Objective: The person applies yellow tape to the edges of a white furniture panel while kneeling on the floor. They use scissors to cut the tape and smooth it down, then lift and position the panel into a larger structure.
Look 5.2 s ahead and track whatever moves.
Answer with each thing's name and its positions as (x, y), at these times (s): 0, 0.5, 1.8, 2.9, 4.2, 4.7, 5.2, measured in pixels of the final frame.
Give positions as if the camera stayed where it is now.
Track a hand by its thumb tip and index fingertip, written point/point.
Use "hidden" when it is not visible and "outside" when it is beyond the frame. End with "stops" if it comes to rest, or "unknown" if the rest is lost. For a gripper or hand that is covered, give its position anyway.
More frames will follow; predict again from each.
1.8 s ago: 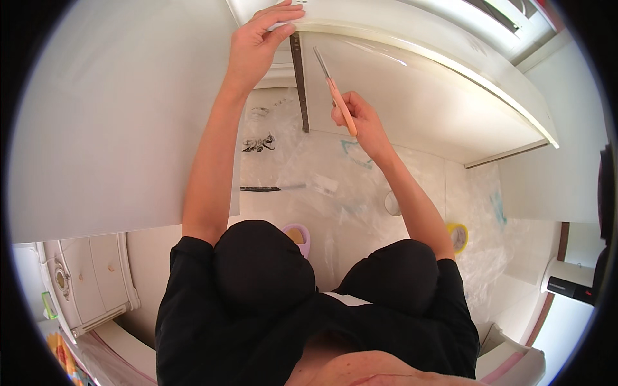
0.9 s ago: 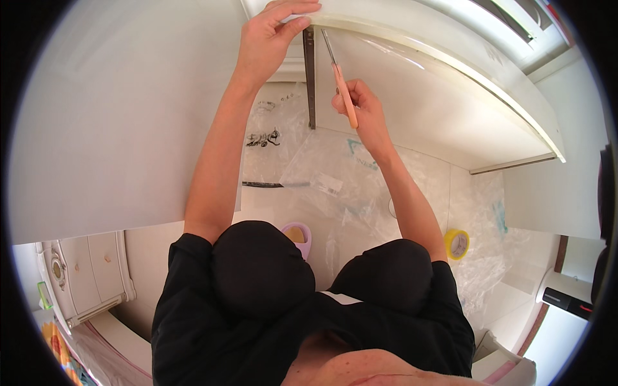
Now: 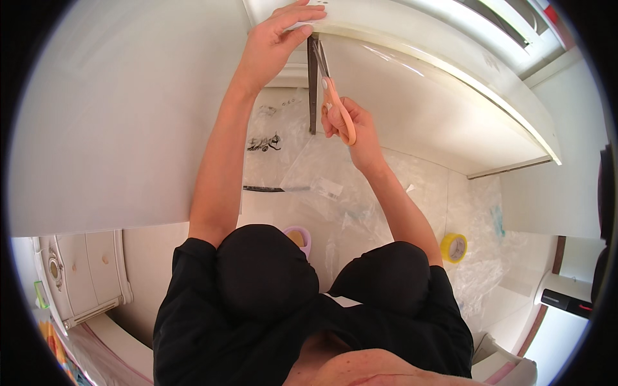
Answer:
orange-handled scissors: (332, 95) (339, 87) (338, 91) (336, 160) (350, 204) stops
left hand: (309, 29)/(322, 14) (311, 31)/(324, 15) (309, 31)/(323, 15) (324, 33)/(328, 13) (362, 45)/(378, 24) (348, 39)/(363, 19) (489, 95)/(505, 82)
right hand: (330, 106)/(327, 117) (331, 95)/(337, 113) (334, 97)/(337, 112) (332, 171)/(349, 173) (435, 79)/(447, 50) (501, 114)/(512, 101) (516, 119)/(520, 114)

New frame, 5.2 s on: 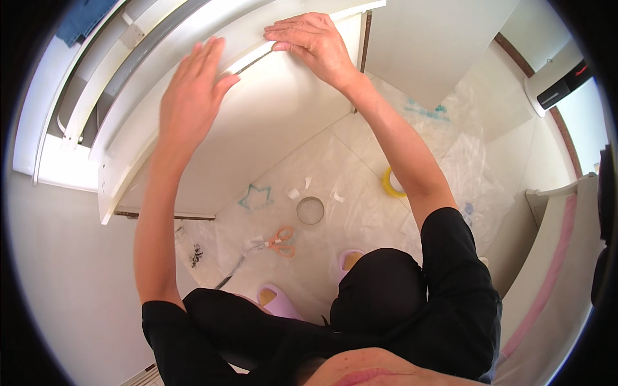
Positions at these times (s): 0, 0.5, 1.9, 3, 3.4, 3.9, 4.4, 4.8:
yellow tape roll: (393, 182) (393, 182) (393, 182) (393, 182) (395, 175) (347, 188) (323, 179) (310, 181)
left hand: (225, 79)/(220, 50) (232, 75)/(229, 48) (254, 67)/(243, 38) (262, 68)/(262, 35) (287, 103)/(294, 74) (339, 173)/(344, 173) (304, 177)/(294, 185) (285, 168)/(276, 175)
right hand: (277, 47)/(274, 37) (348, 17)/(346, 2) (368, 26)/(374, 14) (403, 145)/(404, 141) (389, 193)/(391, 184) (367, 196)/(356, 184) (328, 200)/(327, 179) (304, 183)/(312, 170)

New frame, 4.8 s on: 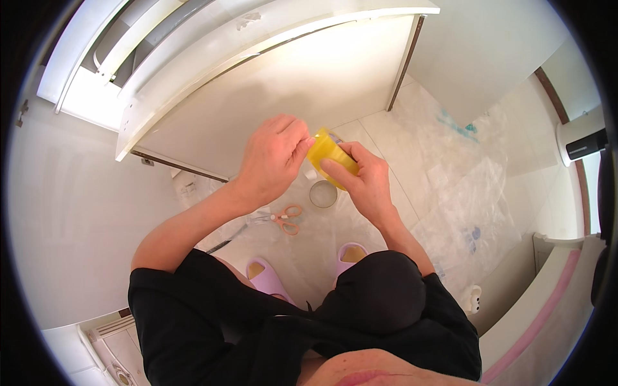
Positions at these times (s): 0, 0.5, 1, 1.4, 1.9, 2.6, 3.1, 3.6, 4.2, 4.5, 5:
yellow tape roll: (331, 158) (339, 151) (364, 151) (438, 220) (441, 243) (369, 166) (361, 177) (355, 175) stops
clear tape strip: hidden hidden hidden hidden hidden (260, 234) (295, 60) (295, 62) (293, 55) stops
left hand: (309, 140)/(299, 145) (287, 111)/(277, 115) (246, 93)/(237, 101) (155, 311)/(144, 310) (150, 345)/(143, 332) (218, 181)/(210, 189) (264, 53)/(248, 56) (274, 36)/(268, 33) (280, 28)/(266, 24) (281, 30)/(263, 27) (286, 23)/(287, 7)
right hand: (324, 161)/(335, 151) (328, 158)/(341, 123) (350, 150)/(356, 128) (390, 302)/(413, 287) (411, 328)/(423, 333) (350, 174)/(353, 174) (348, 188)/(345, 180) (310, 67)/(312, 60) (303, 63)/(305, 67) stops

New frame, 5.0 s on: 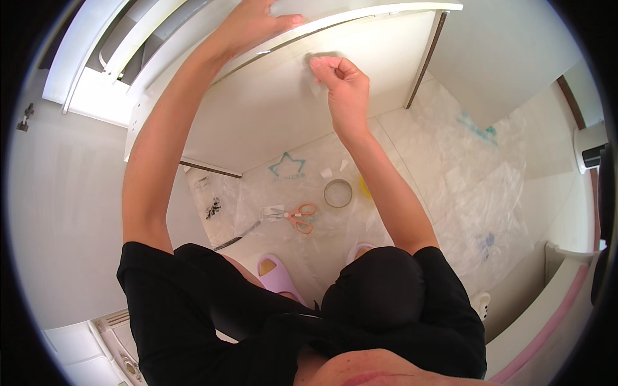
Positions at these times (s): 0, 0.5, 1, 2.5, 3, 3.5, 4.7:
yellow tape roll: (366, 185) (366, 185) (366, 185) (334, 189) (311, 177) (275, 191) (199, 200)
left hand: (298, 16)/outside (306, 26)/(313, 11) (306, 51)/(312, 5) (320, 178)/(328, 169) (302, 166)/(295, 154) (267, 172)/(263, 174) (158, 197)/(159, 201)
right hand: (314, 60)/(315, 66) (313, 72)/(324, 88) (336, 72)/(328, 74) (357, 196)/(346, 182) (330, 187)/(327, 170) (288, 187)/(290, 175) (219, 186)/(220, 162)

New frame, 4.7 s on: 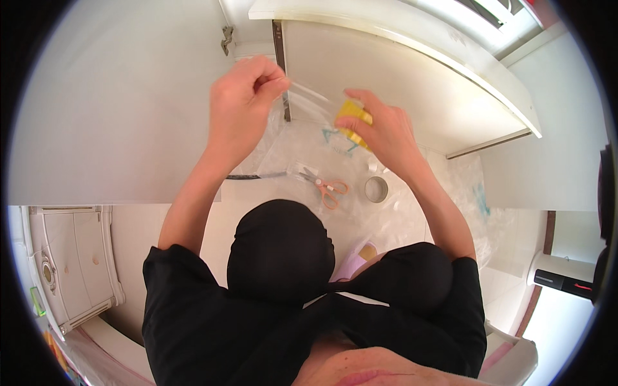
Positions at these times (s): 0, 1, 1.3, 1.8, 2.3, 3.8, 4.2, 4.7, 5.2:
yellow tape roll: (355, 124) (449, 229) (452, 235) (447, 235) (414, 135) (398, 149) (384, 133) (362, 153) (359, 161)
clear tape strip: hidden hidden hidden hidden hidden (328, 162) (333, 58) (327, 72) (334, 73)
left hand: (278, 81)/(275, 84) (218, 366)/(197, 350) (211, 369)/(203, 368) (211, 385)/(211, 355) (261, 53)/(268, 50) (327, 77)/(335, 75) (334, 37)/(324, 36) (334, 55)/(325, 54) (341, 58)/(332, 58)
right hand: (341, 121)/(345, 101) (416, 293)/(427, 302) (420, 313)/(442, 300) (415, 322)/(439, 310) (394, 146)/(396, 113) (391, 147)/(394, 148) (376, 130)/(382, 131) (344, 160)/(347, 160) (339, 171)/(338, 157)

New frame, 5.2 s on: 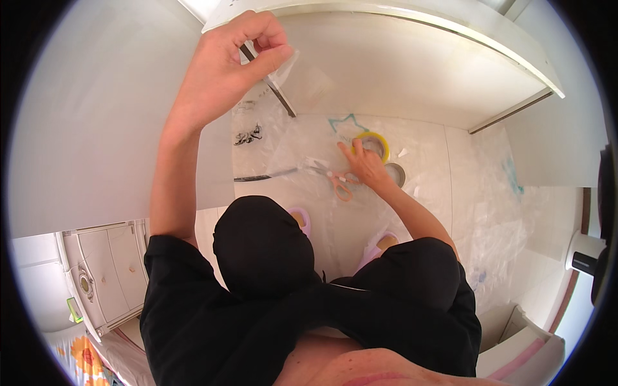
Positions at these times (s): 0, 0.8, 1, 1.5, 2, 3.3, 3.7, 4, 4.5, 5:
yellow tape roll: (371, 148) (336, 151) (336, 151) (336, 151) (336, 151) (336, 151) (336, 151) (336, 151) (336, 151) (367, 152)
clear tape strip: (282, 68) (252, 32) (253, 32) (257, 30) (257, 37) (279, 41) (273, 37) hidden hidden hidden
left hand: (284, 51)/(273, 54) outside outside outside outside (277, 35)/outside (262, 28)/(253, 0) (258, 27)/outside (269, 28)/outside (326, 20)/outside
right hand: (353, 161)/(349, 146) (258, 59)/(264, 60) (255, 57)/(263, 56) (260, 50)/(267, 52) (266, 53)/(273, 54) (291, 54)/(299, 63) (294, 48)/(301, 46) (258, 25)/outside (300, 27)/outside (368, 142)/(367, 136)

